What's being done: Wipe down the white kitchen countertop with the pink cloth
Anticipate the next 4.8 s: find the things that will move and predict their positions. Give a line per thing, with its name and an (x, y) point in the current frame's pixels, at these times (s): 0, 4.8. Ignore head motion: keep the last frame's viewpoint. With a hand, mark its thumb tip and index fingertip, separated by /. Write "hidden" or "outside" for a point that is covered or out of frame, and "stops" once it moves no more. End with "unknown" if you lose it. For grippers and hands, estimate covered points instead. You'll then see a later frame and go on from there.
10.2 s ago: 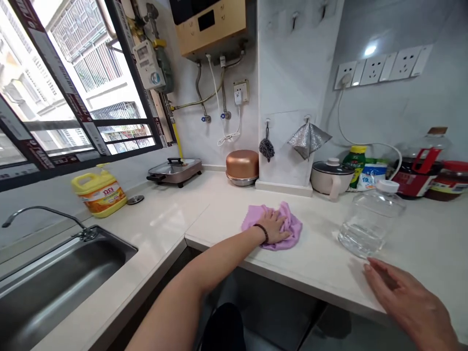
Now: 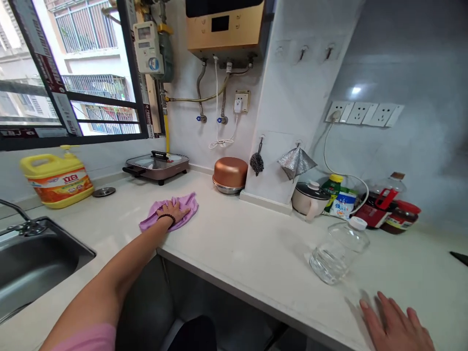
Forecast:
pink cloth: (172, 211) (149, 199)
left hand: (189, 208)/(179, 202) (159, 204)/(155, 197)

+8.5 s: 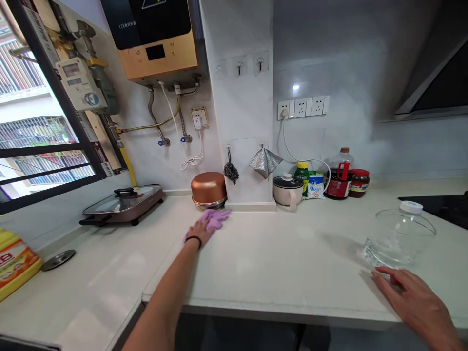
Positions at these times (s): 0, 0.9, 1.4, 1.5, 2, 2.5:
pink cloth: (210, 220) (271, 224) (336, 259) (317, 254) (173, 248) (201, 268)
left hand: (214, 228)/(208, 221) (285, 232)/(272, 220) (355, 286)/(337, 255) (324, 278)/(313, 251) (175, 259)/(172, 247) (205, 283)/(210, 265)

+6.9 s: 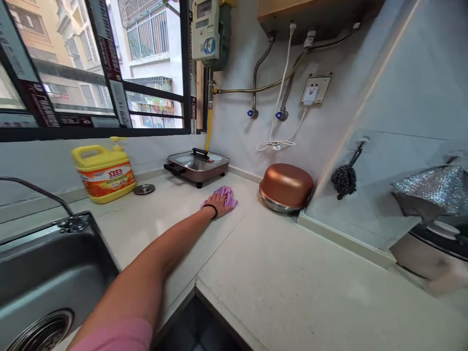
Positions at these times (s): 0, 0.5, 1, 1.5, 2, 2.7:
pink cloth: (222, 200) (244, 196) (270, 225) (384, 288) (418, 338) (242, 237)
left hand: (232, 206)/(225, 196) (254, 204)/(249, 195) (284, 239)/(273, 222) (420, 330)/(388, 286) outside/(422, 338) (243, 256)/(238, 237)

